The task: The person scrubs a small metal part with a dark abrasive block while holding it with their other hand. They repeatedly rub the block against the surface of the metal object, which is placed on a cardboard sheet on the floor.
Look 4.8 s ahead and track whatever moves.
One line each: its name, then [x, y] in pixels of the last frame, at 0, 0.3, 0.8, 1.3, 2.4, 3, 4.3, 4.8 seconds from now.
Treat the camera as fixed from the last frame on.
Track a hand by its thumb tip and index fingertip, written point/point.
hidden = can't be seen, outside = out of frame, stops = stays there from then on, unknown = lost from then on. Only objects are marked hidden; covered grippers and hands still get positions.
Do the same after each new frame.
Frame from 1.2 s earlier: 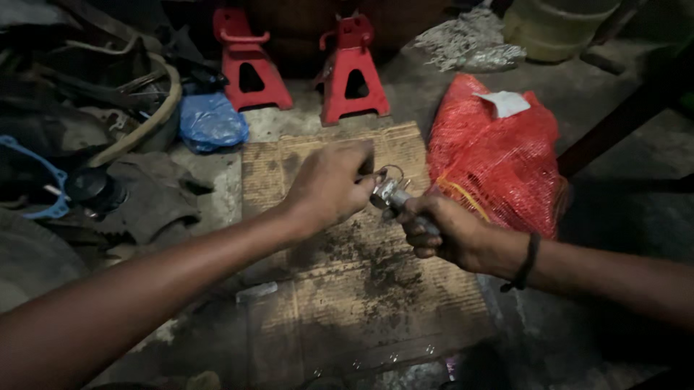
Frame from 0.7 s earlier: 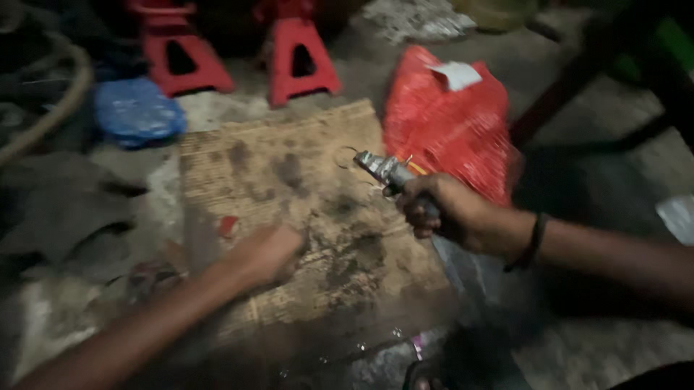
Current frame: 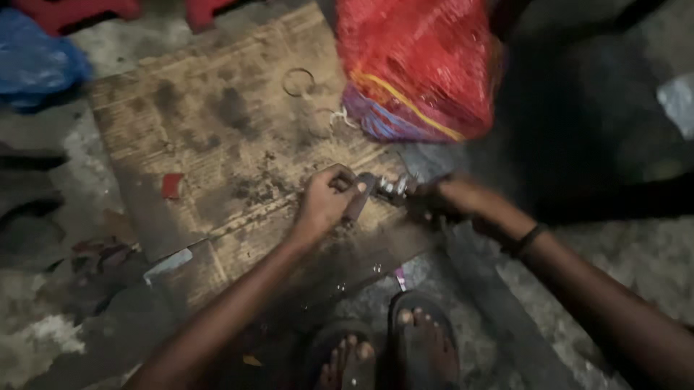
small shiny metal part: [401, 188] [388, 198] [383, 195] [382, 196] [378, 195] [376, 198] [376, 198] [381, 194]
dark abrasive block: [359, 197] [354, 186] [351, 215] [352, 208] [358, 190] [334, 178] [352, 165] [364, 175]
left hand: [359, 191]/[351, 188] [357, 180]/[348, 181] [359, 207]/[349, 201] [356, 200]/[346, 201] [352, 186]/[361, 180] [332, 174]/[335, 169] [354, 158]/[353, 154] [368, 171]/[365, 165]
right hand: [420, 196]/[411, 207] [390, 213]/[402, 192] [392, 204]/[395, 188] [388, 213]/[400, 198] [380, 207]/[395, 195] [380, 204]/[395, 194] [387, 200]/[401, 197] [381, 206]/[396, 197]

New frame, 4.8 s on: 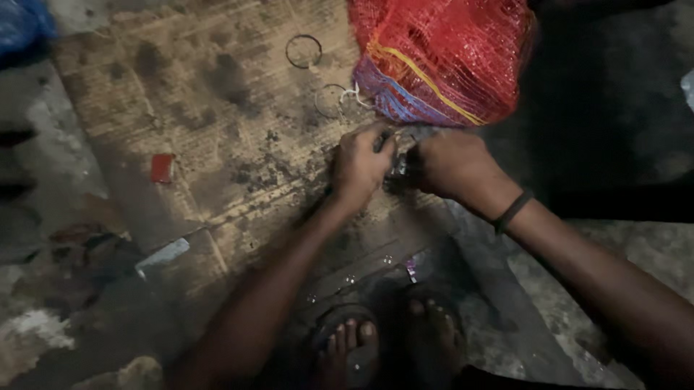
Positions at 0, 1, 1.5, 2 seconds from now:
dark abrasive block: [384, 142] [366, 175] [348, 170] [363, 174]
left hand: [390, 137]/[386, 130] [373, 162]/[364, 155] [358, 167]/[355, 165] [365, 159]/[362, 158]

